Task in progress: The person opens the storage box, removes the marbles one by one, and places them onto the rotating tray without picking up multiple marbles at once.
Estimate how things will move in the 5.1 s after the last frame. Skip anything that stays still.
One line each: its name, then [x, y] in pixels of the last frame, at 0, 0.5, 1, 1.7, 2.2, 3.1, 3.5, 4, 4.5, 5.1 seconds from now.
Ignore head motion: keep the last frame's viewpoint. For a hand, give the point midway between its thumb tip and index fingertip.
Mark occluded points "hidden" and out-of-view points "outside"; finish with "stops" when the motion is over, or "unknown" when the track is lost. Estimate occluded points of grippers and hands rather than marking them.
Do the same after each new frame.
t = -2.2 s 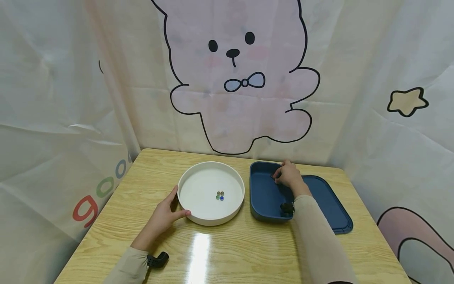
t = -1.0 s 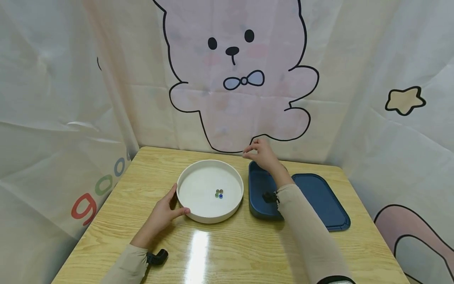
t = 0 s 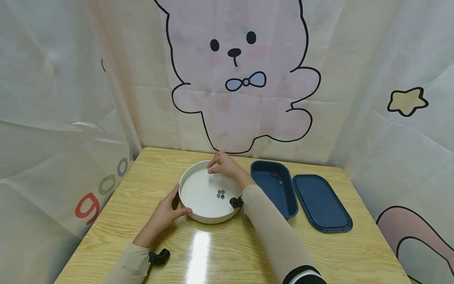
yellow-green glass marble: [209, 170] [207, 176] [217, 192] stops
amber glass marble: [273, 174] [273, 174] [273, 174] [273, 174] [273, 174] [273, 174] [273, 174] [273, 176] [274, 168] [268, 157]
right hand: [211, 171] [209, 176] [228, 161] [261, 158] [268, 162] [276, 172] [276, 174] [276, 178] [277, 169] [270, 157]

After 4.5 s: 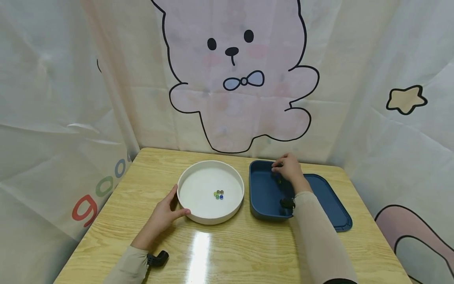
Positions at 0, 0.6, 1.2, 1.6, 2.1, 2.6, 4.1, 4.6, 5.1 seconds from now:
amber glass marble: [272, 168] [266, 157] [249, 158] [238, 158] [226, 161] [217, 169] [214, 189] stops
right hand: [276, 169] [269, 157] [252, 157] [241, 159] [228, 162] [219, 169] [240, 163] [262, 160] [274, 162]

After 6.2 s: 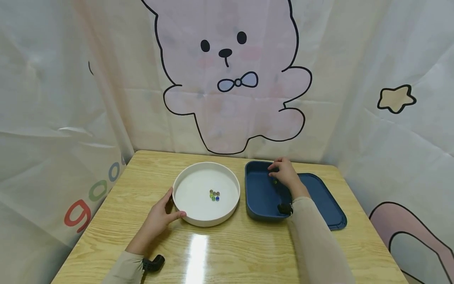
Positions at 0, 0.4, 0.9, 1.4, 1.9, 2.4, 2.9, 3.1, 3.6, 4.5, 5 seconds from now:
red glass marble: [270, 175] [269, 177] [270, 178] [269, 171] [267, 162] [255, 158] [239, 156] [233, 157] [214, 164] [202, 176] [200, 181]
right hand: [273, 173] [272, 177] [273, 180] [273, 172] [271, 162] [258, 158] [243, 157] [236, 158] [219, 165] [207, 176] [205, 180]

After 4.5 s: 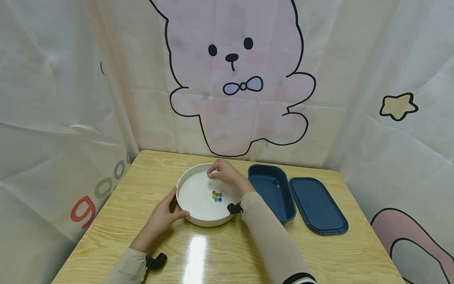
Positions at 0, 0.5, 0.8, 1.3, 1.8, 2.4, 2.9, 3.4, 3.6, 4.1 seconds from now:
red glass marble: [208, 175] [206, 180] [213, 188] stops
right hand: [210, 176] [208, 181] [209, 180] [217, 169] [234, 165] [251, 163] [264, 164] [273, 167] [275, 169] [275, 174]

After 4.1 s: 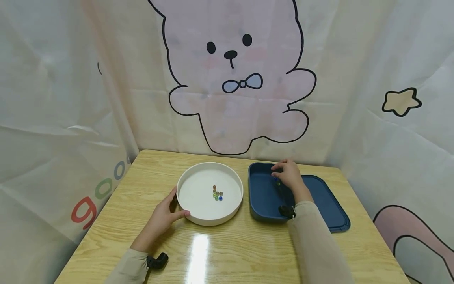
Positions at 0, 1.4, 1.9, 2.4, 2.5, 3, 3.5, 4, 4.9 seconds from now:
blue glass marble: hidden [275, 182] [275, 170] [267, 160] [264, 159] [243, 162] [226, 165] [214, 170] [204, 202]
right hand: [276, 172] [279, 183] [279, 170] [272, 160] [268, 160] [248, 161] [231, 165] [220, 170] [209, 183]

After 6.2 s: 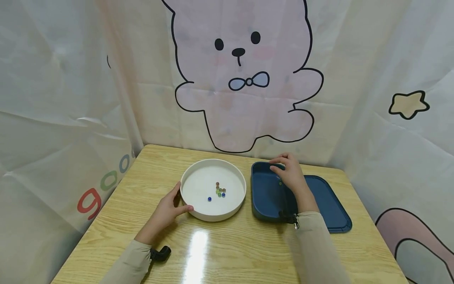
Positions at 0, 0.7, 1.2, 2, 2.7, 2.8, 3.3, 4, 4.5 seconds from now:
yellow-green glass marble: [280, 183] [280, 183] [280, 183] [279, 182] [281, 169] [280, 167] [267, 165] [243, 165] [223, 167]
right hand: [274, 166] [283, 174] [283, 181] [284, 187] [285, 171] [284, 169] [270, 164] [246, 166] [225, 168]

